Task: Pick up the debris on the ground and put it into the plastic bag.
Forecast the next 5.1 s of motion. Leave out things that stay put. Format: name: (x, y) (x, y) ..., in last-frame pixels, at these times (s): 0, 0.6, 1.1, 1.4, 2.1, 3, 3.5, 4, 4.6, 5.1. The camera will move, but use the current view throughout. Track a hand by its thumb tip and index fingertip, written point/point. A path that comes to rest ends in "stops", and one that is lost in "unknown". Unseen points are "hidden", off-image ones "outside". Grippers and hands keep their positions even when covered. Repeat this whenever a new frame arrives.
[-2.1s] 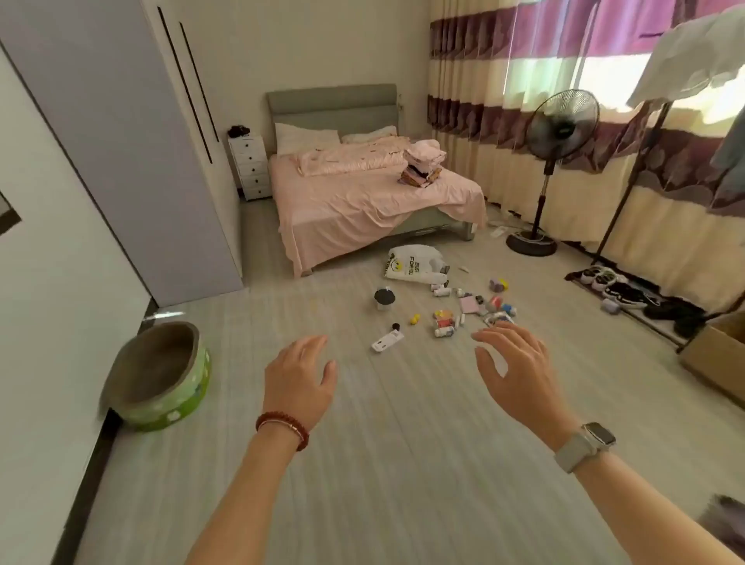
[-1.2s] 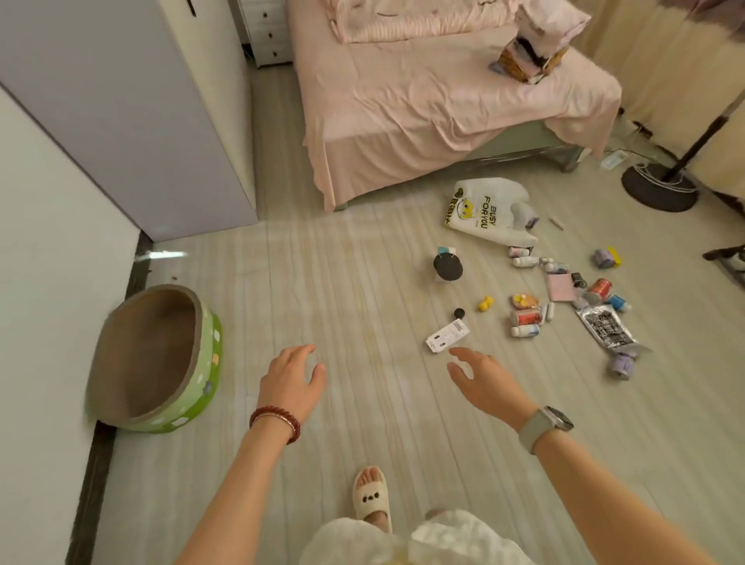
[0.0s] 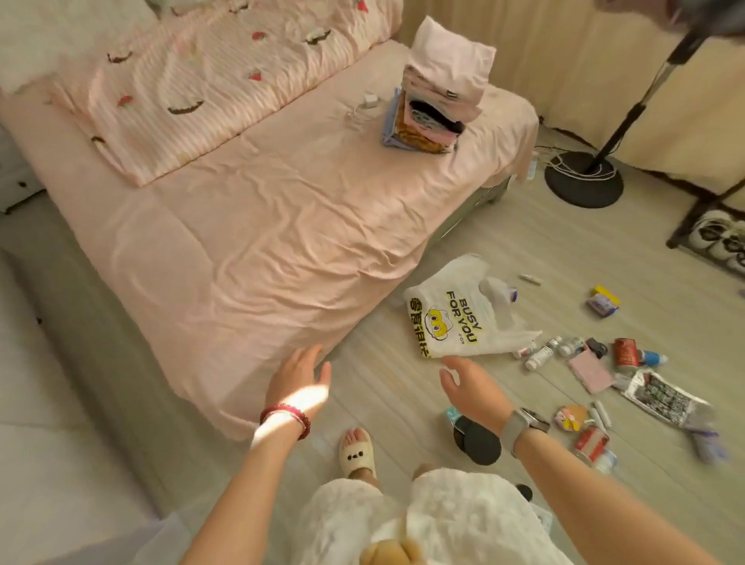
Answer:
white printed plastic bag: (461, 315) (461, 315) (461, 315) (461, 315) (461, 315) (461, 315) (464, 301) (547, 289) (563, 284) (562, 292)
left hand: (323, 361)/(319, 342) (483, 202)/(483, 200) (568, 124)/(568, 125) (636, 78)/(637, 81) outside (592, 268)/(591, 279) (554, 305)/(553, 316) (570, 272)/(564, 295) (585, 280)/(586, 291) (590, 285)/(591, 284)
right hand: (442, 369)/(439, 357) (550, 245)/(550, 245) (620, 170)/(618, 175) (658, 131)/(657, 139) (737, 141)/(733, 151) (522, 265)/(513, 272) (487, 303)/(484, 304) (551, 281)/(559, 283) (577, 273)/(585, 273) (575, 286)/(575, 293)

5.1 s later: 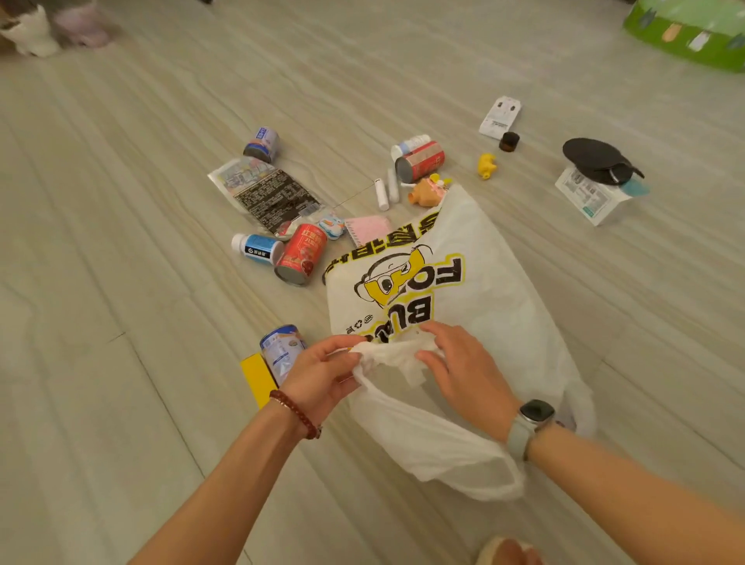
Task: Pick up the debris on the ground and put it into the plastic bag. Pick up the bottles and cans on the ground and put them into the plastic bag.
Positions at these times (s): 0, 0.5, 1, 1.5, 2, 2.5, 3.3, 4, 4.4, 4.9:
white printed plastic bag: (448, 344) (412, 392) (420, 383) (415, 378) (397, 474) (387, 471) (344, 313) stops
lavender can with blue rim: (553, 421) (553, 421) (553, 421) (553, 421) (553, 421) (553, 421) (553, 421) (502, 406) (495, 418) (418, 319)
small white tube: (446, 470) (446, 470) (446, 470) (446, 470) (446, 470) (446, 470) (446, 470) (446, 470) (439, 519) (368, 318)
left hand: (358, 358)/(369, 344) (373, 381)/(361, 367) (337, 385)/(337, 381) (337, 368)/(344, 376) (327, 391)/(326, 389) (352, 417)/(343, 376) (284, 294)/(269, 270) (454, 510)/(457, 466) (422, 527)/(417, 512) (338, 327)/(332, 328)
right hand: (417, 345)/(414, 332) (416, 350)/(408, 355) (404, 405)/(400, 375) (415, 360)/(406, 360) (413, 384)/(408, 394) (417, 392)/(405, 379) (409, 287)/(399, 255) (490, 414)/(501, 372) (472, 410)/(494, 370) (403, 333)/(409, 277)

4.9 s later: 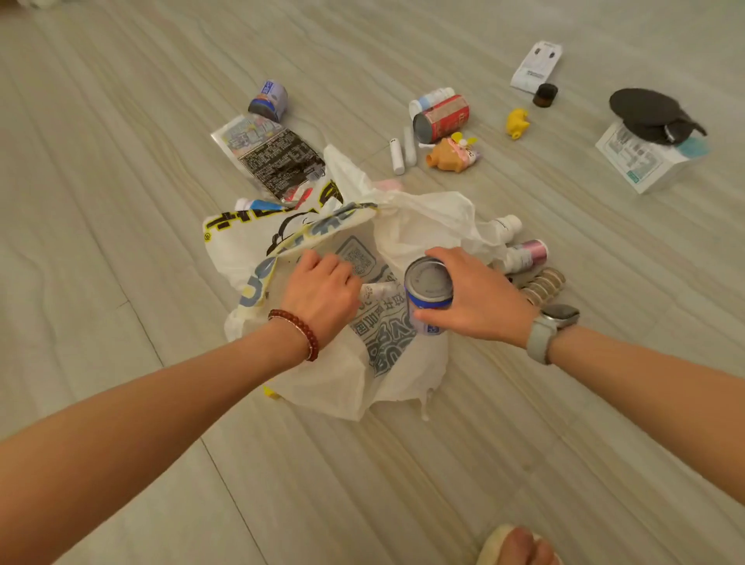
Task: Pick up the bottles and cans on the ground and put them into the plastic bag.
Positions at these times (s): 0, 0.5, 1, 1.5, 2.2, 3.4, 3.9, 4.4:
white printed plastic bag: (349, 285) (349, 285) (342, 263) (366, 259) (350, 261) (350, 261) (350, 261) (345, 275)
lavender can with blue rim: (430, 294) (366, 272) (360, 274) stops
small white tube: (376, 290) (339, 275) (339, 275) (339, 275) (339, 275) (339, 275) hidden hidden
long yellow box: (270, 393) (270, 393) (270, 393) (260, 358) (185, 377) (327, 298) (309, 309) (309, 309)
lavender can with blue rim: (285, 328) (285, 328) (285, 328) (285, 328) (282, 342) (394, 294) (384, 307) (370, 307)
left hand: (342, 300)/(335, 301) (304, 265)/(305, 235) (209, 362)/(207, 347) (286, 370)/(265, 336) (187, 384)/(168, 361) (309, 330)/(299, 312) (346, 387)/(342, 373) (327, 319)/(327, 322)
right hand: (412, 309)/(422, 246) (394, 299)/(375, 270) (318, 400)/(272, 371) (341, 333)/(347, 318) (291, 359)/(271, 322) (380, 317)/(398, 277) (411, 320)/(405, 292) (419, 345)/(404, 330)

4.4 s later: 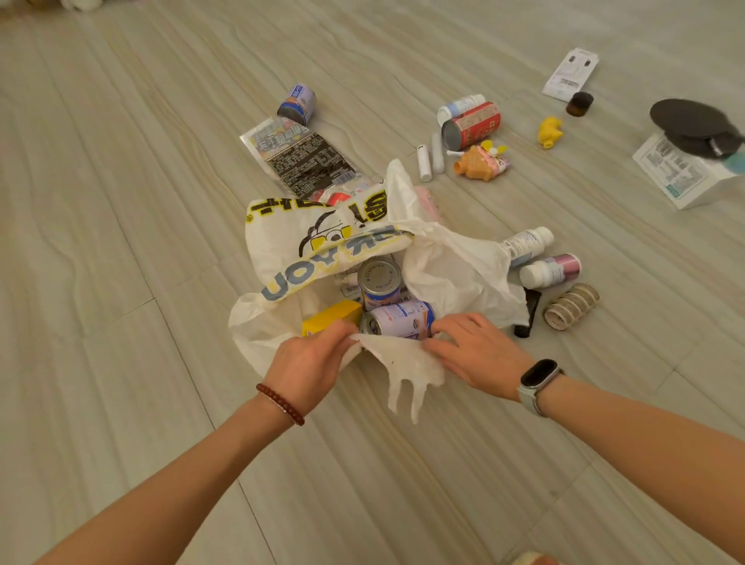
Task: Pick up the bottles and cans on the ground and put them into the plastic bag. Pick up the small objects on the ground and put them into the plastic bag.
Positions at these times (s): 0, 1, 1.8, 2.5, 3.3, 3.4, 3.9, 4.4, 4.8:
white printed plastic bag: (372, 285) (344, 290) (352, 348) (323, 373) (329, 361) stops
pink patterned stick: hidden hidden hidden (400, 246) (400, 246) (400, 246) (396, 249) (324, 262) (307, 394)
white bottle with barcode and picture label: hidden hidden (436, 258) (436, 258) (436, 258) (435, 255) (451, 263) (389, 244) (354, 404)
left hand: (356, 332)/(354, 333) (262, 292)/(265, 311) (334, 414)/(331, 349) (343, 337)/(349, 304) (397, 257)/(388, 242) (406, 248)/(399, 236) (397, 254)/(380, 249) (337, 257)/(329, 251) (295, 409)/(297, 400)
right hand: (444, 359)/(429, 343) (433, 271)/(429, 266) (470, 377)/(433, 338) (377, 352)/(365, 320) (417, 275)/(429, 232) (417, 280)/(429, 240) (432, 290)/(442, 247) (388, 253)/(373, 207) (358, 432)/(340, 392)

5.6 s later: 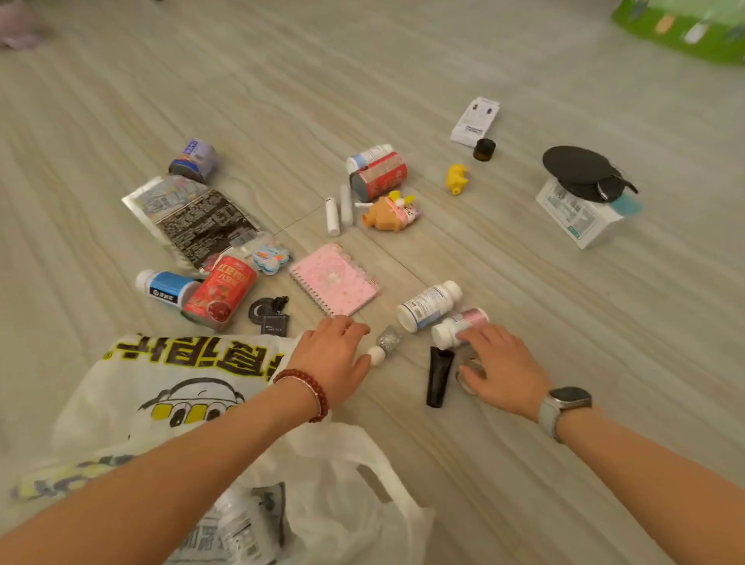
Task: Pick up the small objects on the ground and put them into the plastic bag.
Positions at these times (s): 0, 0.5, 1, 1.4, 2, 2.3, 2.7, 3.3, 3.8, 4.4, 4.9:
small clear bottle with white cap: (384, 345) (387, 336) (163, 468) (111, 538) hidden hidden hidden hidden hidden outside hidden
brown striped cylinder: (471, 375) (470, 376) (237, 422) (198, 538) outside stops
black cosmetic tube: (439, 376) (439, 376) (439, 376) (439, 376) (439, 376) (439, 376) (444, 368) (155, 480) (112, 528) hidden hidden
white bottle with pink label: (460, 327) (460, 327) (460, 327) (460, 327) (460, 327) (458, 344) (484, 368) (293, 386) (195, 511) (181, 521) (181, 521)
left hand: (370, 347)/(369, 317) (393, 339)/(379, 331) (179, 499)/(179, 450) (123, 561)/(112, 539) (299, 390)/(300, 372) (412, 351)/(397, 330) (441, 378)/(429, 358) (175, 499)/(186, 436) (108, 551)/(107, 540) (269, 352)/(266, 325) (361, 312)/(345, 277)
right hand: (458, 362)/(456, 334) (459, 384)/(459, 358) (194, 463)/(210, 394) outside/(154, 530) (449, 343)/(441, 304) (461, 356)/(459, 326) (480, 380)/(487, 349) (275, 418)/(265, 355) (219, 525)/(190, 507) (422, 321)/(410, 284) (396, 318)/(409, 298)

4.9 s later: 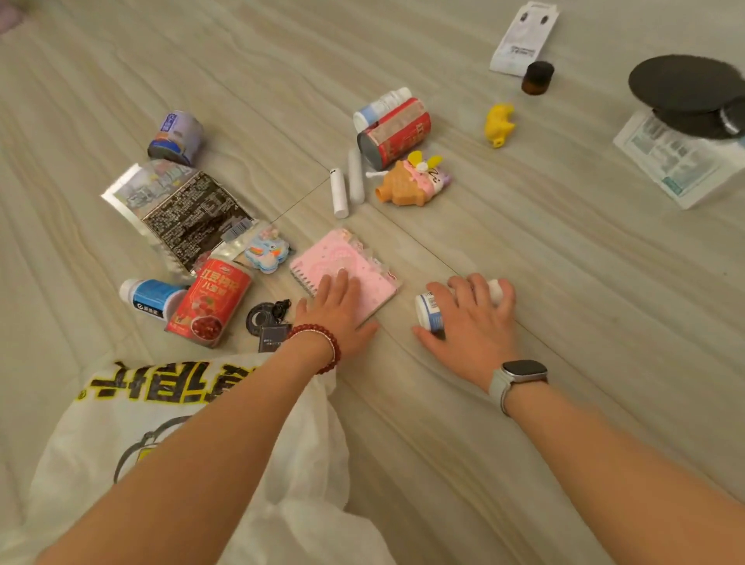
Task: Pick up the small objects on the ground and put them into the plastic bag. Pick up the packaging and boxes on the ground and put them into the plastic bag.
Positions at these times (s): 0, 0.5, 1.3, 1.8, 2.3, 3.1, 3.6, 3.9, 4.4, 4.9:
white printed plastic bag: (198, 466) (198, 466) (198, 466) (198, 466) (198, 466) outside outside outside outside outside
white bottle with pale blue label: (456, 305) (461, 324) (411, 308) outside (239, 556) (239, 556) hidden hidden hidden hidden
pink spiral notebook: (346, 274) (361, 309) (298, 257) outside outside outside stops
left hand: (375, 318)/(354, 272) (383, 325)/(302, 282) (267, 227)/(259, 197) outside outside outside outside/(170, 467) outside/(30, 527) outside outside
right hand: (417, 326)/(435, 296) (421, 353)/(438, 303) (379, 328)/(412, 276) outside (278, 548)/(237, 467) (218, 428)/(227, 398) (237, 512)/(217, 455) (198, 556)/(238, 426) outside/(310, 475) outside/(261, 475)

